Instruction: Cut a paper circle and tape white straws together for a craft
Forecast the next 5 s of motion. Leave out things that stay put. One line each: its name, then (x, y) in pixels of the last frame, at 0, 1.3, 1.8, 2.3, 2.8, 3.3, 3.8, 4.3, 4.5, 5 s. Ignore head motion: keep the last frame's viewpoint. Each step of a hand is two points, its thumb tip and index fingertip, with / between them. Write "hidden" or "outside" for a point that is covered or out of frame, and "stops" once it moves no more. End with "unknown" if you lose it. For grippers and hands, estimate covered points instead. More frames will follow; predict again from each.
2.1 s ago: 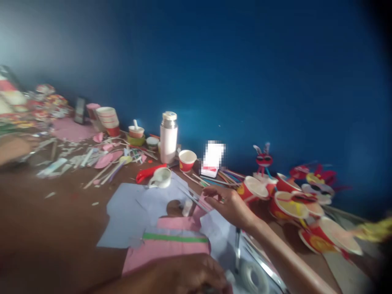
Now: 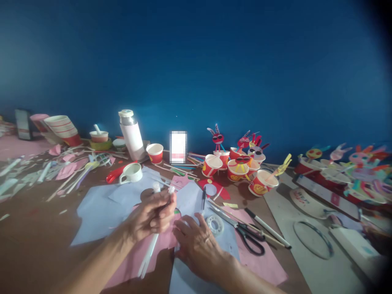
bundle of white straws: (156, 234) (160, 237) (157, 242) (157, 238) (156, 237) (156, 238) (155, 245) (156, 249) (158, 248) (159, 241)
roll of clear tape: (214, 225) (214, 225) (214, 225) (214, 225) (213, 224) (227, 206) stops
left hand: (171, 197)/(174, 202) (175, 202)/(177, 208) (171, 207)/(174, 212) (172, 204)/(175, 210) (175, 203)/(180, 210) (175, 206)/(176, 213) (169, 210)/(171, 216) (171, 213)/(174, 219) (171, 212)/(176, 218) (170, 203)/(172, 212)
right hand: (174, 254)/(173, 236) (208, 218)/(201, 212) (209, 203)/(204, 200) (244, 197)/(241, 195) (216, 230)/(210, 209) (225, 210)/(224, 195) (190, 215)/(182, 216) (174, 219)/(168, 223) (177, 221)/(174, 225) (186, 218)/(184, 224)

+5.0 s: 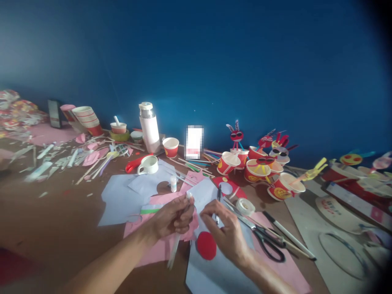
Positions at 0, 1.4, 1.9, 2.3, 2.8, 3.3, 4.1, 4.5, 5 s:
left hand: (189, 198)/(190, 206) (197, 205)/(196, 215) (199, 209)/(198, 219) (200, 209)/(201, 221) (200, 210)/(200, 221) (198, 209)/(192, 215) (199, 210)/(191, 216) (199, 211)/(191, 217) (196, 205)/(191, 213)
right hand: (205, 214)/(204, 220) (215, 222)/(212, 226) (202, 200)/(205, 212) (201, 206)/(203, 214) (200, 206)/(201, 213) (194, 206)/(190, 197) (192, 211)/(190, 199) (193, 211)/(190, 200) (197, 206)/(195, 192)

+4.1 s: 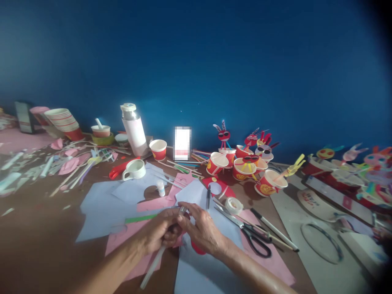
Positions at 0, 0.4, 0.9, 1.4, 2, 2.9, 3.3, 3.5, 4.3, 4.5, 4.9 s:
bundle of white straws: (163, 247) (163, 249) (161, 245) (163, 243) (164, 244) (166, 242) (166, 242) (166, 242) (168, 237) stops
roll of clear tape: (233, 206) (233, 206) (233, 206) (233, 206) (233, 206) (233, 206) (233, 206) (233, 206) (233, 206) (235, 204) (243, 201)
left hand: (186, 216)/(179, 222) (186, 216)/(179, 223) (183, 210)/(178, 219) (179, 207)/(180, 212) (175, 203)/(179, 209) (176, 203)/(181, 209) stops
right hand: (179, 217)/(178, 204) (180, 217)/(178, 205) (184, 212)/(182, 196) (187, 207)/(180, 212) (182, 216)/(176, 219) (185, 216)/(182, 220) (187, 220)/(184, 224) (186, 220)/(184, 224) (234, 212)/(232, 197) (236, 211)/(233, 197) (246, 207)/(242, 190)

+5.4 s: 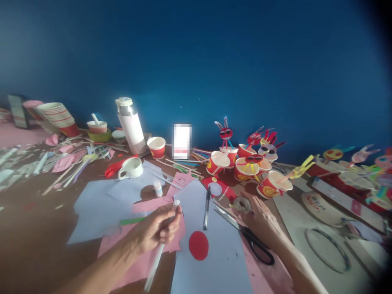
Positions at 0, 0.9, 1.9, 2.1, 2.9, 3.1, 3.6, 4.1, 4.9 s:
bundle of white straws: (162, 245) (161, 245) (160, 249) (160, 252) (160, 253) (161, 253) (161, 255) stops
left hand: (176, 208)/(179, 213) (180, 209)/(185, 216) (177, 212)/(182, 216) (176, 214)/(183, 217) (178, 213)/(189, 210) (178, 213)/(190, 210) (179, 215)/(191, 210) (178, 221)/(191, 212) (176, 216)/(188, 212)
right hand: (244, 210)/(241, 193) (242, 209)/(240, 194) (236, 207)/(232, 197) (217, 213)/(209, 210) (183, 222)/(177, 221) (184, 223)/(179, 224) (186, 215)/(185, 223) (186, 217)/(184, 223) (189, 213)/(191, 222)

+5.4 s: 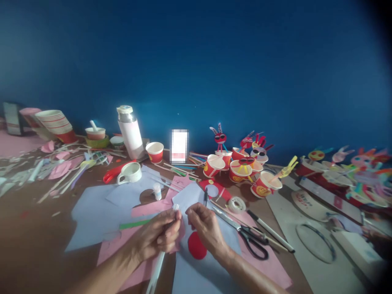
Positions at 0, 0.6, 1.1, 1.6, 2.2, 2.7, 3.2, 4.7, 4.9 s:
bundle of white straws: (162, 251) (163, 256) (162, 263) (160, 260) (163, 254) (167, 241) (161, 239) (156, 245) (158, 245)
roll of clear tape: (236, 205) (236, 205) (236, 205) (236, 205) (236, 205) (236, 205) (236, 205) (186, 215) (185, 219)
left hand: (176, 214)/(179, 219) (181, 216)/(183, 223) (184, 220)/(186, 231) (183, 220)/(183, 230) (181, 220)/(182, 228) (179, 214)/(181, 220) (173, 208)/(175, 213) (174, 211)/(170, 223) (174, 213)/(173, 224)
right hand: (189, 209)/(189, 220) (194, 211)/(187, 204) (192, 223)/(180, 216) (191, 222)/(179, 213) (189, 224)/(178, 213) (227, 211)/(218, 209) (251, 210)/(250, 215) (196, 215)/(192, 201) (196, 209)/(187, 214)

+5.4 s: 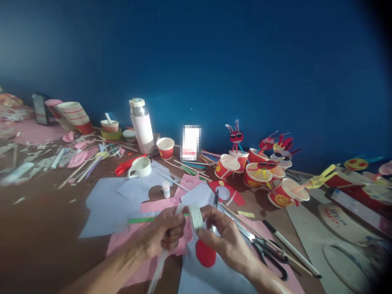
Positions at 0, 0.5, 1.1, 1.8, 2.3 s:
roll of clear tape: (195, 217) (190, 220) (191, 219) (188, 220) (187, 217)
left hand: (184, 214)/(180, 223) (188, 222)/(183, 224) (194, 224)/(190, 221) (187, 216)/(179, 222) (188, 225)/(189, 205)
right hand: (200, 231)/(200, 227) (198, 233)/(194, 233) (195, 222)/(197, 231) (199, 237)/(192, 230) (195, 226)/(191, 211)

